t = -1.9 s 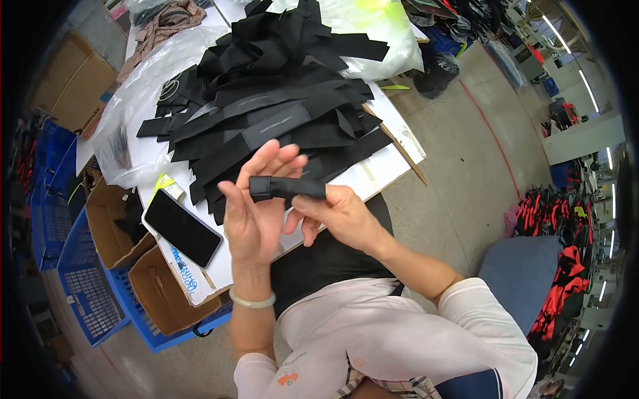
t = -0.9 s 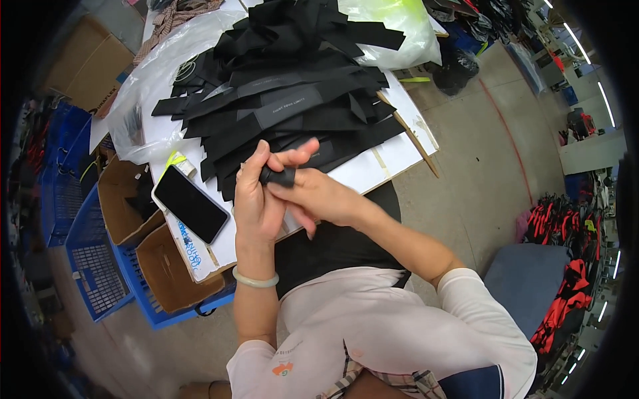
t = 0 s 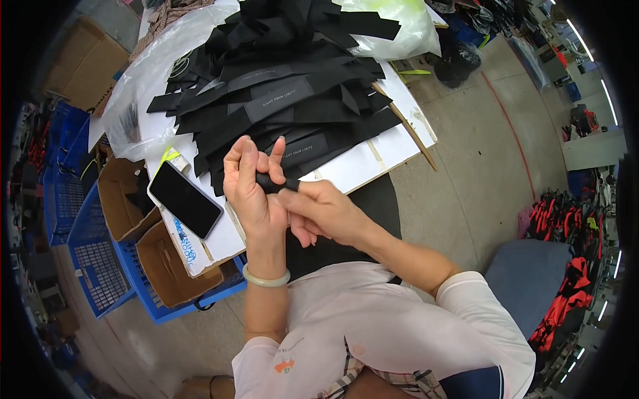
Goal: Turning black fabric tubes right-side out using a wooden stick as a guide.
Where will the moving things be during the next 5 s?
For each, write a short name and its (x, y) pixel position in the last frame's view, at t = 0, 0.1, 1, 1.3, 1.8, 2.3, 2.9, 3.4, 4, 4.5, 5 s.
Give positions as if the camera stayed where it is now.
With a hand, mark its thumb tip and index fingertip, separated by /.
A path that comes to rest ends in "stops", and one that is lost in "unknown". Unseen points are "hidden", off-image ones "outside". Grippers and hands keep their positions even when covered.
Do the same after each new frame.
black fabric tube with printed text: (277, 184) (272, 184) (264, 186) (280, 192) (270, 174) (280, 170) (276, 180) (266, 164) (294, 156) (282, 102) (253, 107)
wooden stick: (406, 126) (406, 126) (406, 126) (406, 126) (406, 126) (406, 126) (406, 126) (406, 126) (406, 126) (423, 125) (342, 152)
left hand: (247, 147)/(247, 141) (252, 149)/(245, 139) (241, 156)/(258, 162) (265, 154)/(275, 179) (245, 139)/(271, 169) (228, 145)/(294, 125) (260, 145)/(290, 164) (258, 123)/(273, 162) (300, 119)/(305, 157) (269, 75)/(287, 98) (241, 72)/(252, 108)
right hand: (284, 190)/(296, 225) (293, 179)/(303, 214) (278, 197)/(273, 189) (317, 217)/(292, 198) (300, 205)/(269, 185) (316, 169)/(315, 162) (299, 203)/(285, 180) (298, 202)/(275, 172) (302, 181)/(290, 163) (453, 182)/(453, 176) (427, 207)/(419, 188)

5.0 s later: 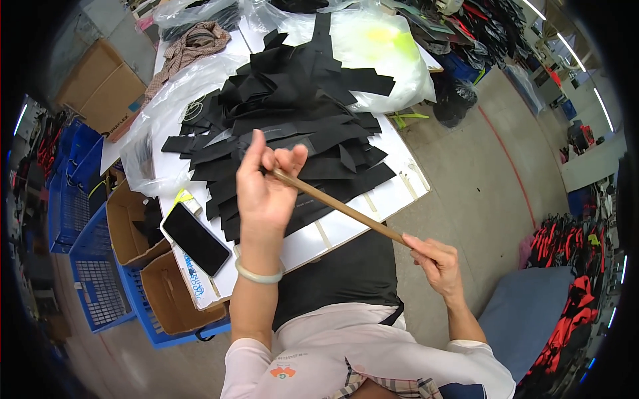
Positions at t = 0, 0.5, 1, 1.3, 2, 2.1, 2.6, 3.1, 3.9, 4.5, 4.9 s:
black fabric tube with printed text: (262, 168) (255, 155) (235, 152) (211, 144) (345, 205) (349, 220) (336, 195) (321, 221) (294, 224) (309, 229) (310, 227)
wooden stick: (339, 206) (305, 185) (288, 183) (306, 193) (396, 178) stops
black elastic strap: hidden hidden hidden hidden hidden hidden hidden hidden outside (230, 27) (225, 17)
left hand: (252, 134)/(261, 168) (295, 148)/(310, 189) (221, 161)/(281, 140) (197, 147)/(237, 122) (345, 222)/(364, 237) (351, 236)/(358, 247) (301, 183)/(310, 180) (339, 224)/(356, 229) (304, 219)/(330, 220) (321, 227)/(344, 228) (320, 226)/(343, 226)
right hand: (416, 253)/(408, 237) (374, 243)/(367, 222) (353, 254)/(343, 231) (399, 253)/(392, 235) (382, 179)/(379, 167) (359, 198)/(354, 195) (358, 169)/(362, 175) (347, 40)/(352, 48) outside (244, 16)/(247, 21) (231, 19)/(232, 12)

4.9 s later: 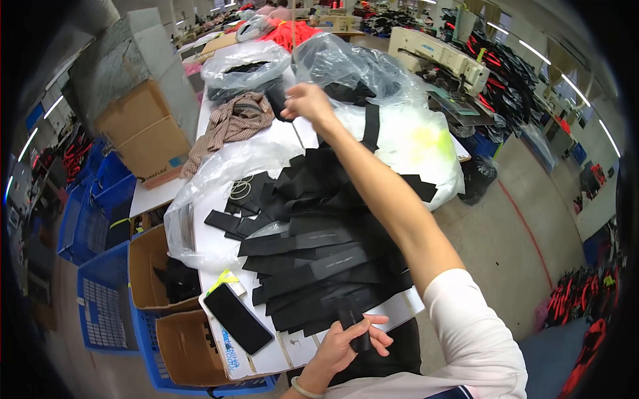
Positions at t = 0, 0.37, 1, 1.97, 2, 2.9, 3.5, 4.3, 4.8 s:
black fabric tube with printed text: (353, 323) (339, 321) (340, 289) (358, 337) (358, 337) (337, 323) (333, 326) (323, 311) (341, 332)
black elastic strap: (371, 127) (362, 129) (428, 251) (394, 331) (396, 331) (397, 342) (383, 344) (352, 330) (370, 352)
left hand: (364, 323)/(383, 322) (350, 318)/(371, 318) (348, 277)/(362, 247) (379, 341)/(387, 335) (380, 341)/(388, 335) (343, 308)/(352, 309) (347, 315)/(354, 312) (341, 299)/(348, 298) (366, 319)/(368, 331)
right hand: (283, 103)/(284, 94) (364, 115)/(371, 115) (416, 222)/(413, 221) (402, 334)/(412, 333) (402, 334)/(412, 334) (394, 342)/(403, 343) (363, 346)/(370, 341) (351, 338)/(354, 331) (360, 356)/(362, 346)

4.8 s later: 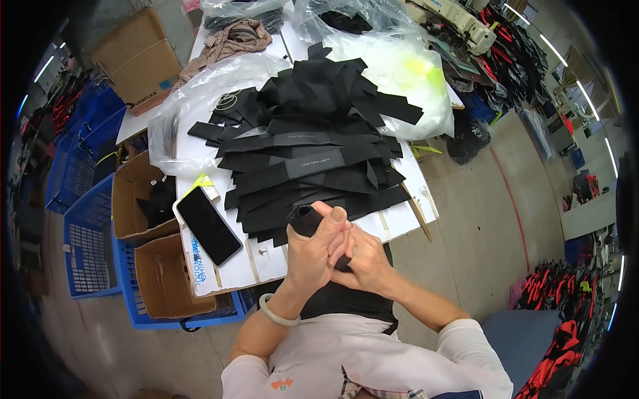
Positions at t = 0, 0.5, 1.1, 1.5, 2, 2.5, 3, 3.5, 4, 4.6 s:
black fabric tube with printed text: (310, 224) (349, 262) (346, 277) (344, 278) (346, 258) (358, 236) (352, 234) (349, 222) (313, 165) (298, 150)
black elastic strap: (341, 261) (358, 257) (358, 258) (365, 260) (341, 228) (359, 235) (353, 234) (346, 215) (296, 162) (288, 151)
left hand: (339, 211)/(340, 229) (376, 263)/(363, 261) (372, 298)/(354, 293) (370, 278)/(353, 274) (366, 258)/(375, 262) (364, 264)/(369, 274) (360, 255)/(359, 262) (365, 253)/(366, 259) (359, 186)/(356, 187) (248, 121)/(241, 126)
right hand: (331, 271)/(334, 256) (376, 259)/(380, 251) (366, 259)/(367, 252) (388, 260)/(385, 250) (349, 236)/(362, 241) (368, 174)/(373, 194) (346, 194)/(350, 201) (335, 198)/(329, 214) (299, 153)/(292, 148) (302, 148)/(297, 140)

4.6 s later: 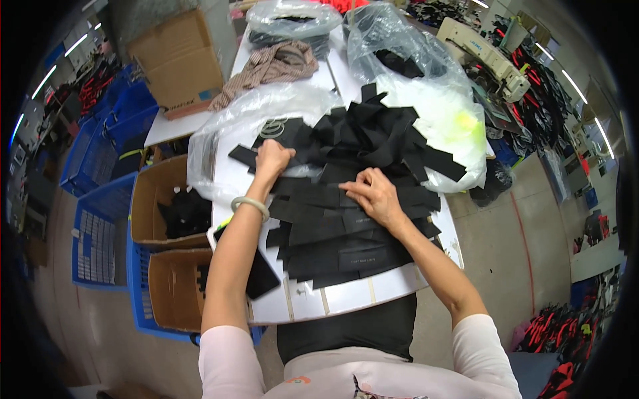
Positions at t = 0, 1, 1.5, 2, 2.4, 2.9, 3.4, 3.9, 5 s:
black fabric tube with printed text: (349, 196) (371, 196) stops
black elastic strap: (339, 196) (369, 196) stops
short black fabric tube: (290, 152) (342, 229) (357, 271) (365, 265) (379, 282) (381, 277) (389, 253) (401, 226) (366, 266)
left hand: (298, 153)/(289, 156) (342, 232)/(343, 226) (354, 268)/(355, 264) (362, 269)/(360, 266) (371, 276)/(373, 266) (372, 261)/(376, 266) (393, 271)/(390, 243) (396, 264)/(393, 243) (356, 262)/(357, 261)
right hand: (354, 195)/(350, 186) (359, 275)/(356, 264) (371, 308)/(360, 301) (380, 307)/(366, 301) (397, 278)/(387, 270) (399, 267)/(390, 259) (408, 255)/(409, 248) (413, 258)/(419, 250) (365, 259)/(374, 271)

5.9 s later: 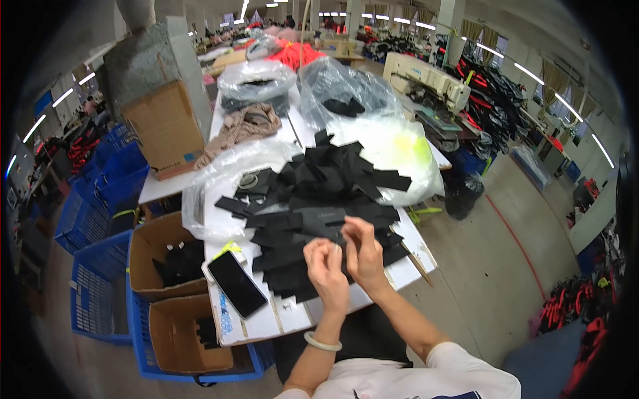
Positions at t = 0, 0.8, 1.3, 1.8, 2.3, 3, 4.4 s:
short black fabric tube: (336, 237) (336, 245) (337, 255) (343, 256) (343, 257) (359, 263) (351, 269)
left hand: (333, 249)/(335, 250) (331, 259)/(337, 255) (330, 259)/(334, 269) (333, 256)/(334, 261) (331, 265)/(335, 256) (346, 272)/(357, 262) (327, 275)/(338, 263)
right hand: (348, 237)/(351, 219) (351, 250)/(351, 234) (351, 261)/(345, 240) (354, 262)/(352, 247) (354, 262)/(358, 258) (369, 252)/(375, 242) (365, 268)/(354, 265)

